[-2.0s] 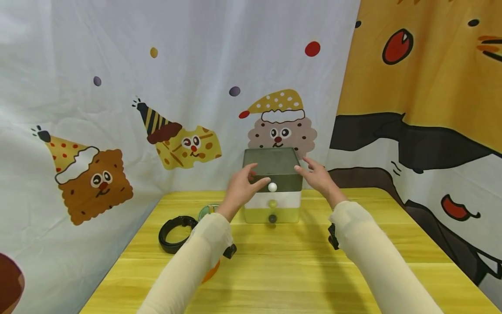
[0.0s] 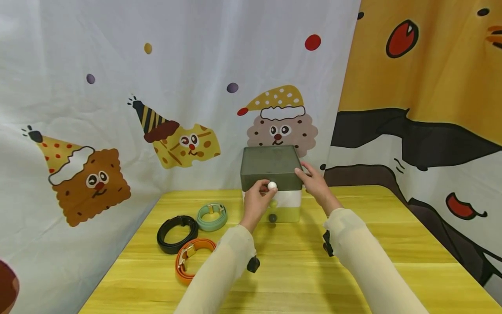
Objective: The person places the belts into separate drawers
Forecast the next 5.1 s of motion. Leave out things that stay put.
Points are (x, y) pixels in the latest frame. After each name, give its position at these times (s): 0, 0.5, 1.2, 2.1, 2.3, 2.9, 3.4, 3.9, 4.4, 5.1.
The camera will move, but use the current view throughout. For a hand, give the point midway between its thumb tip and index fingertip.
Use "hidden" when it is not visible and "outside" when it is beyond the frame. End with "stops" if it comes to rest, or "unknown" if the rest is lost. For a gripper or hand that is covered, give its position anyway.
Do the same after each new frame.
dark green drawer with white knob: (271, 181) (271, 181) (271, 181) (271, 184) (271, 186) (272, 188) (272, 190) (272, 193) (273, 195) (274, 196)
left hand: (275, 186) (276, 186) (275, 186) (274, 190) (274, 191) (276, 197) (276, 200) (277, 204) (277, 208) (277, 212)

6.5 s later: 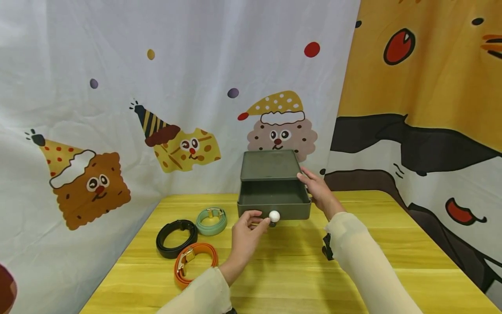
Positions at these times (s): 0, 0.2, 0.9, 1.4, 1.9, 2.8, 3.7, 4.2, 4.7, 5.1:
left hand: (268, 218) (262, 217) (228, 211) (208, 207) (189, 208) (160, 224) (160, 237) (163, 241) (166, 245) (168, 248)

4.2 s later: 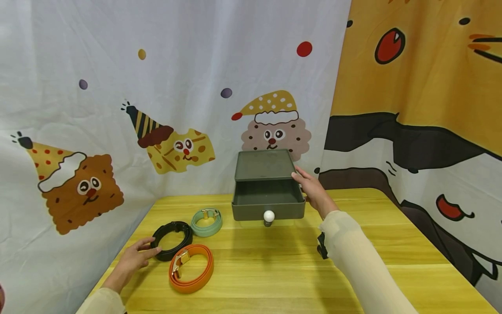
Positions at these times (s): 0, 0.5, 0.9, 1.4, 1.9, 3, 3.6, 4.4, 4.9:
coiled black belt: (171, 241) (172, 241) (172, 241) (172, 240) (172, 240) (169, 239) (168, 224) (187, 205) (201, 193)
left hand: (157, 244) (160, 247) (162, 251) (162, 254) (162, 257) (160, 251) (158, 237) (174, 216) (187, 205)

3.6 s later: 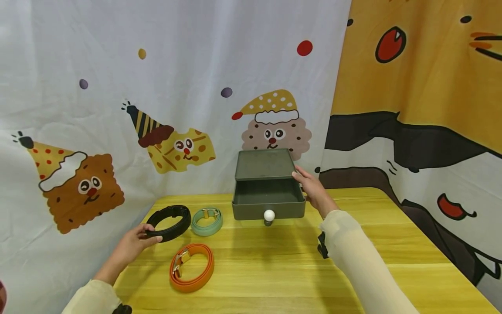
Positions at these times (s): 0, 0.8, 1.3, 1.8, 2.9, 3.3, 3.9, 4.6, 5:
coiled black belt: (168, 223) (187, 204) (201, 192) (219, 183) (258, 187) (262, 192) (266, 193) stops
left hand: (159, 237) (175, 216) (187, 204) (205, 194) (246, 194) (250, 197) (255, 196) (259, 193) (261, 195)

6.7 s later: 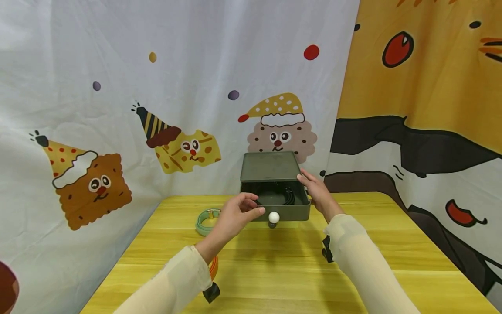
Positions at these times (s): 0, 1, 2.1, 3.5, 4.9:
dark green drawer with white knob: (274, 206) (274, 205) (273, 199) (271, 188) (271, 186)
left hand: (263, 205) (275, 220) (276, 209) (273, 194) (269, 203)

